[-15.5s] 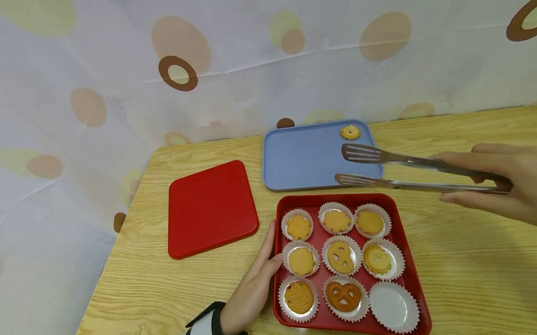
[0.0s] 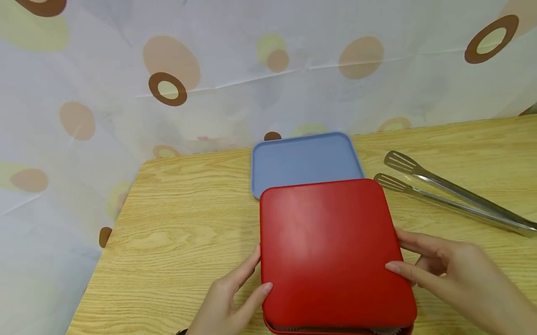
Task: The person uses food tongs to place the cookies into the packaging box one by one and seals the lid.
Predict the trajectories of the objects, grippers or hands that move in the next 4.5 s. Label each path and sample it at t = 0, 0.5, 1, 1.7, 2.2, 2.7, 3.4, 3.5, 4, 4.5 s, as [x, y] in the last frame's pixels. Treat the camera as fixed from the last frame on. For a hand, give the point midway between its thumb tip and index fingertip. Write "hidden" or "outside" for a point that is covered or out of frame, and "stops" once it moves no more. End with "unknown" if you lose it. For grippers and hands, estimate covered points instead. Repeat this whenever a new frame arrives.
red square box lid: [333, 253] [336, 261] [335, 265] stops
left hand: [274, 258] [278, 263] [279, 268] [278, 269] [278, 270] [276, 266] [277, 237] [278, 237] [277, 238] [276, 260]
right hand: [391, 247] [392, 260] [395, 267] [395, 269] [393, 268] [392, 264] [382, 233] [382, 233] [381, 233] [387, 256]

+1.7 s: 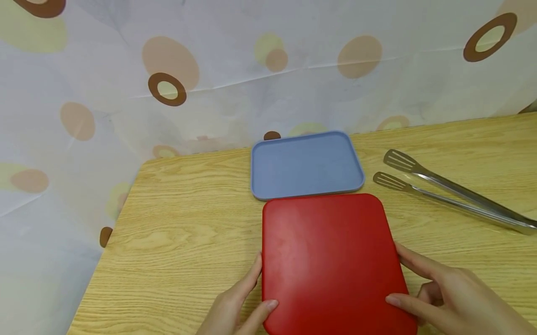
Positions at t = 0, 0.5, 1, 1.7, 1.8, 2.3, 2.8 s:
left hand: [277, 268] [278, 268] [275, 264] [276, 236] [278, 236] [276, 237] [276, 259]
right hand: [394, 267] [392, 266] [392, 262] [382, 231] [381, 231] [381, 232] [387, 255]

